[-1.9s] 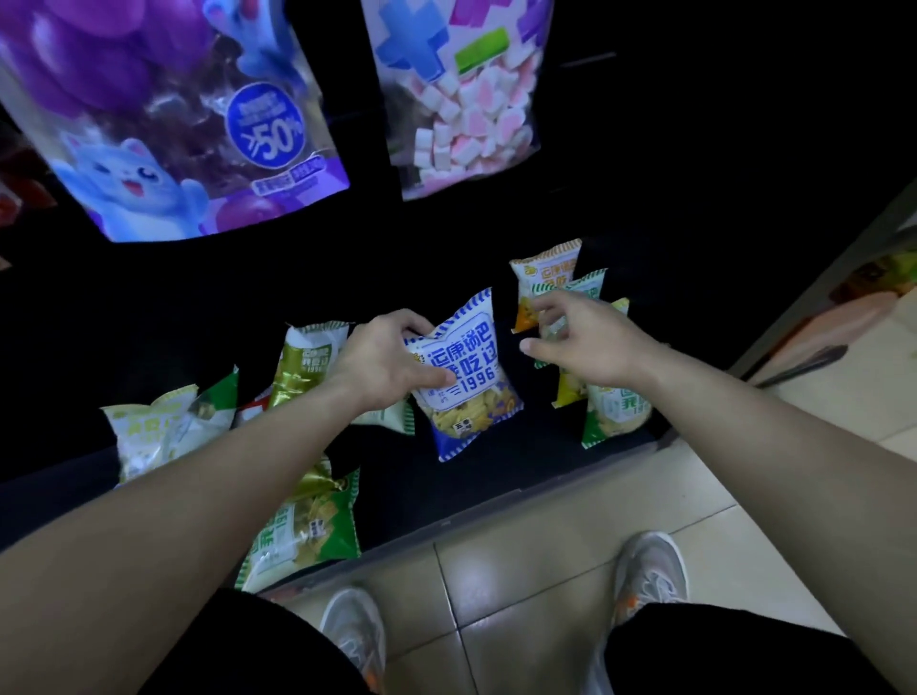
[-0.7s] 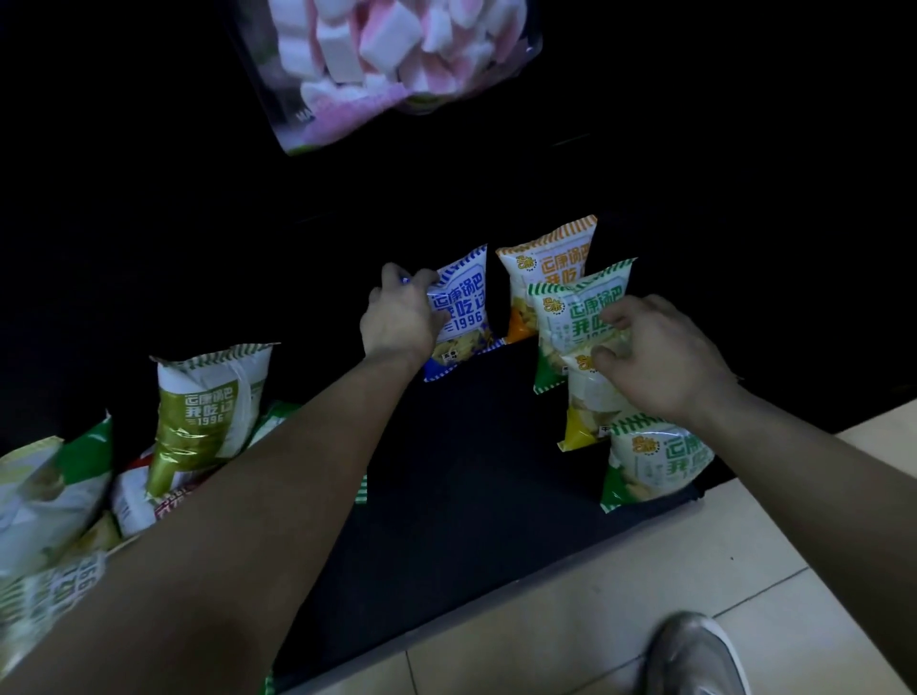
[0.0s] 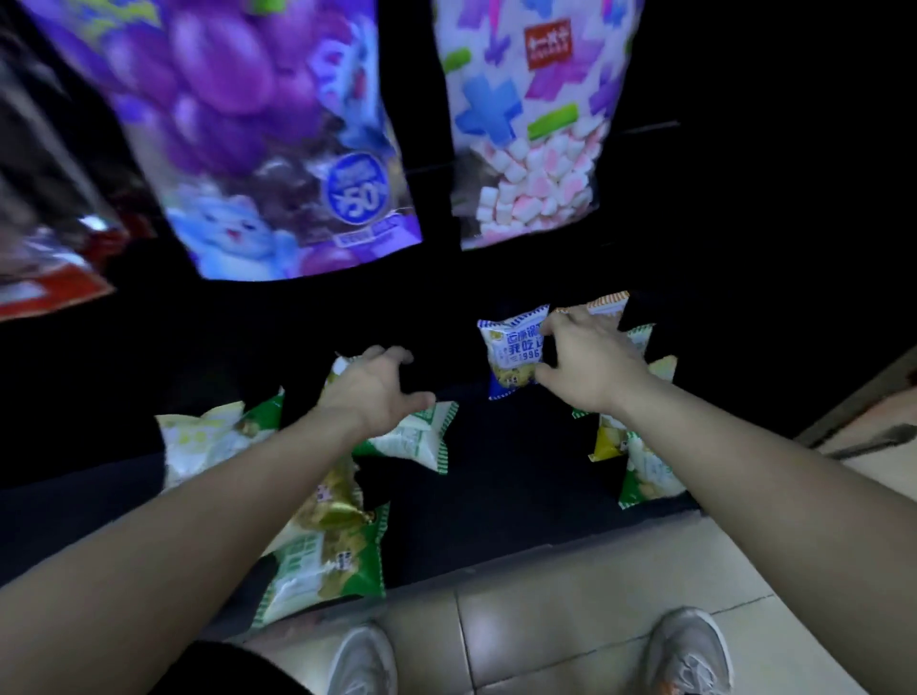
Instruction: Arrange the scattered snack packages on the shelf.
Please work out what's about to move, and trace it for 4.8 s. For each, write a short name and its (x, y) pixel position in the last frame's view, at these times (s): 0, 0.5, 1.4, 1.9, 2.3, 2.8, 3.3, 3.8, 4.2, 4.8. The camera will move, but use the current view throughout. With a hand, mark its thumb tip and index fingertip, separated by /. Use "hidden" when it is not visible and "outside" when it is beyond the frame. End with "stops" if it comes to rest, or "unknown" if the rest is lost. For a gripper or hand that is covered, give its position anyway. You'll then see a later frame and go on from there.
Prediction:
green and white snack bag: (415, 434) (415, 434) (452, 471) (428, 468) (424, 440) (471, 437) (496, 432) (527, 411) (531, 391) (537, 381)
left hand: (433, 395)/(408, 354) (315, 462)/(304, 419) (364, 457)/(359, 422) (374, 452)/(370, 418) (372, 444)/(366, 410) (399, 431)/(396, 369) (472, 439)/(467, 383) (525, 404)/(506, 363) (534, 385)/(515, 357) (528, 375)/(507, 349)
right hand: (533, 363)/(545, 324) (421, 452)/(435, 417) (442, 491)/(473, 431) (461, 502)/(448, 478) (452, 434)/(454, 426) (505, 399)/(507, 385) (542, 388)/(543, 383) (626, 371)/(624, 352) (640, 375)/(640, 359) (650, 380)/(649, 365)

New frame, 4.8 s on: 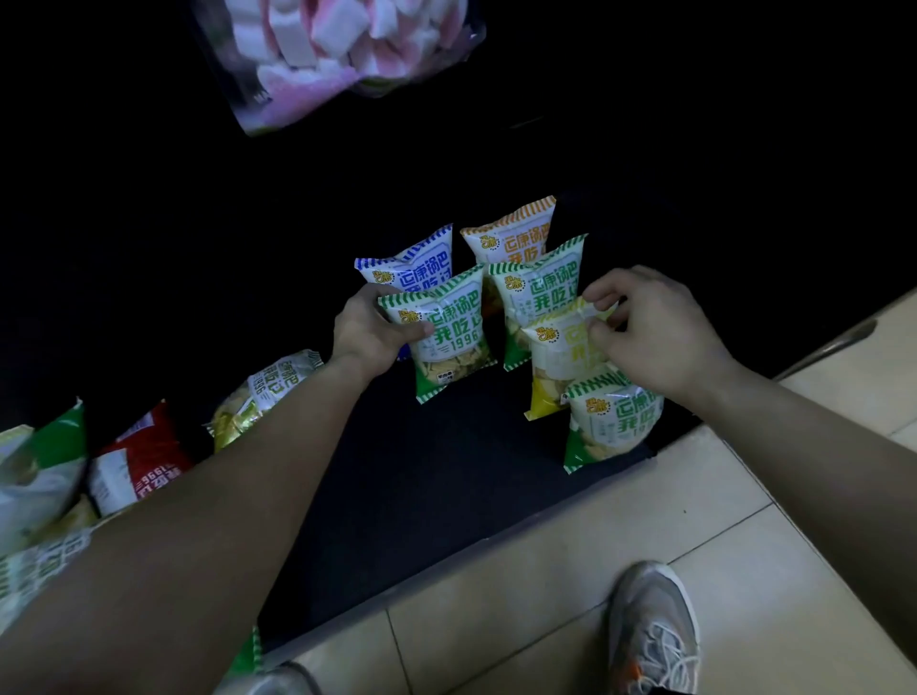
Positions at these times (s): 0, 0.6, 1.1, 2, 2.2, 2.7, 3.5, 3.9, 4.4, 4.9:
gold and white snack bag: (262, 397) (262, 397) (262, 397) (250, 417) (254, 420) (241, 423) (113, 605) (114, 454) (348, 409) (468, 386)
left hand: (430, 329)/(400, 297) (417, 331)/(367, 296) (173, 532)/(147, 429) (43, 529)/(27, 457) (61, 523)/(48, 450) (62, 523)/(49, 447) outside/(147, 468) (111, 547)/(69, 396) (381, 439)/(302, 364) (498, 410)/(438, 380)
right hand: (589, 318)/(586, 296) (569, 333)/(566, 306) (370, 415)/(371, 330) (225, 393)/(320, 354) (228, 413)/(305, 382) (239, 445)/(270, 360) outside/(104, 409) (282, 404)/(356, 193) (584, 351)/(575, 292) (626, 348)/(614, 319)

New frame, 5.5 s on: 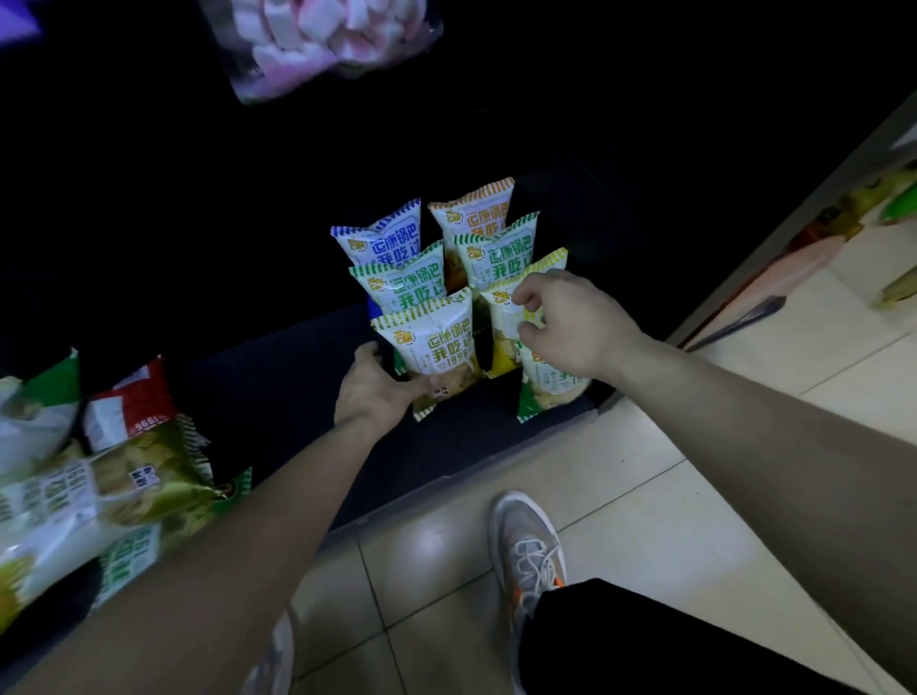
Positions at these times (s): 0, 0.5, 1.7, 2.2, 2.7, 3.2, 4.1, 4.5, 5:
gold and white snack bag: (97, 504) (97, 504) (52, 501) outside outside (53, 463) (323, 411) (438, 406) (473, 401)
left hand: (439, 374)/(375, 340) (25, 530)/outside outside outside outside (1, 530)/outside (311, 423)/(252, 343) (444, 414)/(401, 368) (476, 405)/(436, 355)
right hand: (519, 321)/(515, 295) (284, 389)/(289, 318) (45, 536)/(104, 450) outside/(8, 326) outside/(62, 262) outside/(15, 377) (425, 287)/(457, 241) (574, 344)/(589, 314) (566, 347)/(577, 314)

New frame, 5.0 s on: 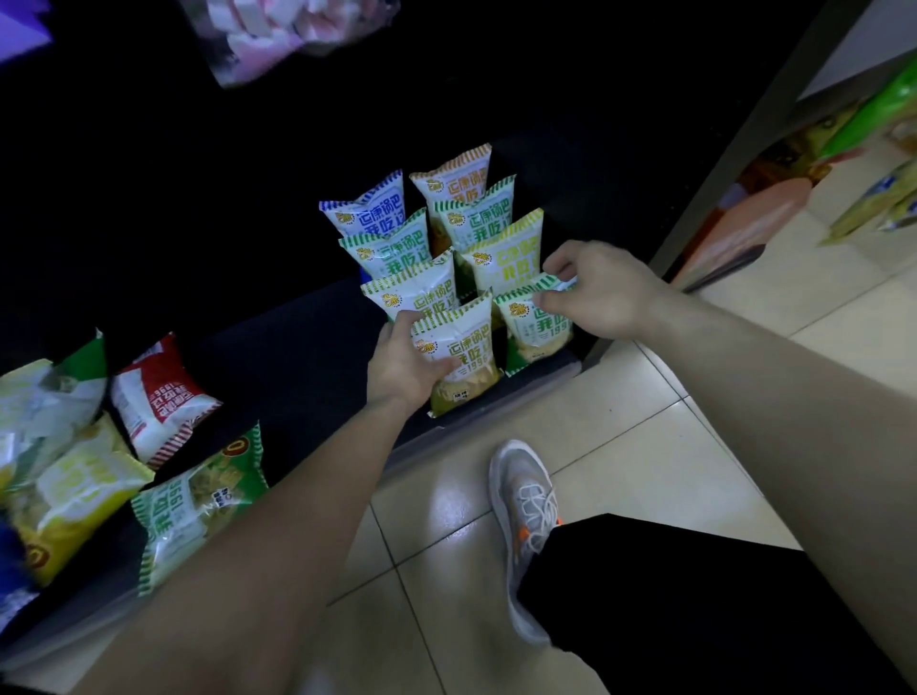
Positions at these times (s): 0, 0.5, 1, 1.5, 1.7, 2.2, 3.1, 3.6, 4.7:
green and white corn snack bag: (201, 506) (201, 506) (201, 506) (201, 506) (199, 511) (210, 507) (75, 410) (108, 357) (291, 278)
left hand: (459, 357)/(421, 315) (422, 361)/(372, 302) (96, 475)/(53, 395) (2, 560)/outside outside (10, 548)/(8, 488) outside (46, 399)/(23, 299) (287, 289)/(260, 244)
right hand: (531, 294)/(543, 265) (501, 298)/(514, 259) (245, 350)/(259, 292) (168, 502)/(179, 442) (178, 511)/(183, 444) (186, 525)/(221, 464) (64, 481)/(144, 340) (120, 414)/(170, 296) (368, 263)/(384, 223)

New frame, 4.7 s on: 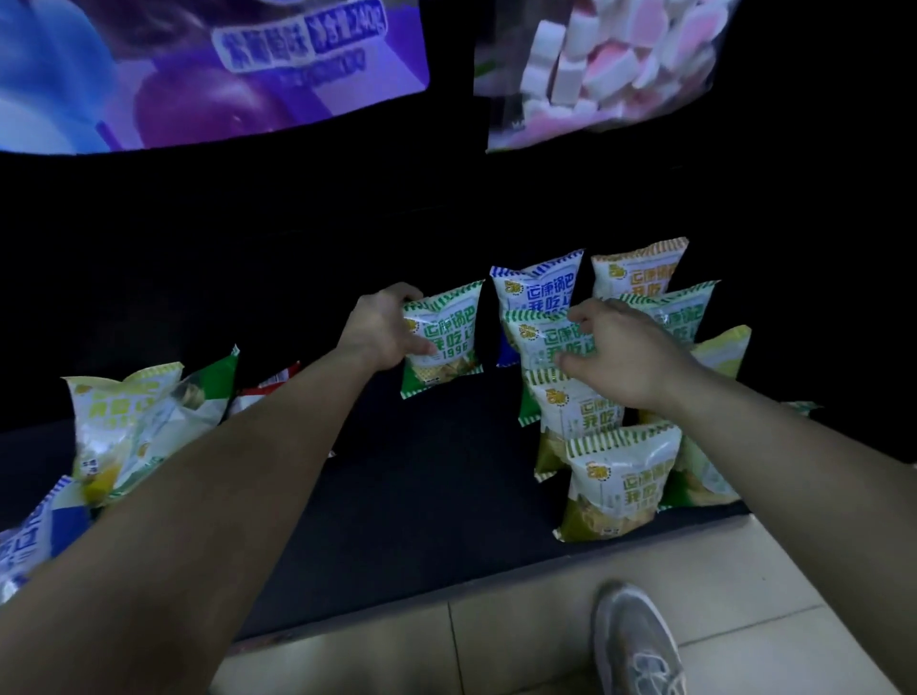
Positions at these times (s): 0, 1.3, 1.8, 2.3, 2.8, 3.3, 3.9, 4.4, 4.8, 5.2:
green and white corn snack bag: (441, 340) (451, 335) (445, 320) stops
green and white snack bag: (175, 426) (175, 426) (175, 426) (175, 426) (163, 427) (172, 428) (219, 520) (285, 505) (338, 468) (382, 517)
left hand: (436, 352)/(418, 297) (432, 333)/(413, 279) (184, 468)/(172, 390) outside outside outside (86, 553)/(95, 371) (270, 570)/(268, 466) (285, 517)/(287, 403) (327, 547)/(340, 429)
right hand: (551, 355)/(571, 309) (556, 368)/(575, 329) (388, 428)/(405, 354) (178, 516)/(214, 446) (123, 444)/(197, 399) (158, 431)/(195, 384) (212, 515)/(178, 442) (264, 561)/(278, 376) (366, 498)/(381, 352) (386, 521)/(367, 402)

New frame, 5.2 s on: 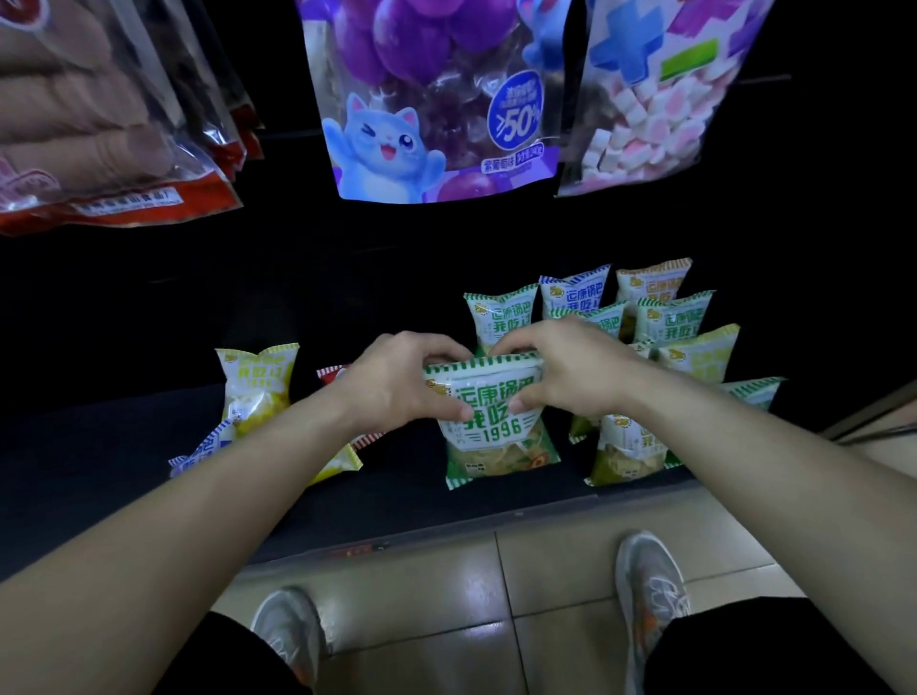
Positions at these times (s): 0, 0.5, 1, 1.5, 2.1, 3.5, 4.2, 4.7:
green and white corn snack bag: (502, 318) (502, 318) (502, 318) (502, 318) (502, 318) (514, 309) stops
green and white snack bag: (491, 416) (481, 386) (514, 375) (522, 364) stops
left hand: (475, 413)/(472, 357) (476, 375)/(462, 337) (514, 365)/(497, 333) (517, 346)/(498, 318) (534, 321)/(515, 285) (509, 304)/(486, 286) (515, 301)/(488, 278) (521, 364)/(494, 356)
right hand: (503, 407)/(487, 343) (582, 357)/(589, 318) (626, 345)/(634, 316) (612, 355)/(616, 329) (618, 351)/(621, 316) (596, 279)/(589, 277) (594, 283)/(594, 269) (596, 328)/(604, 298)

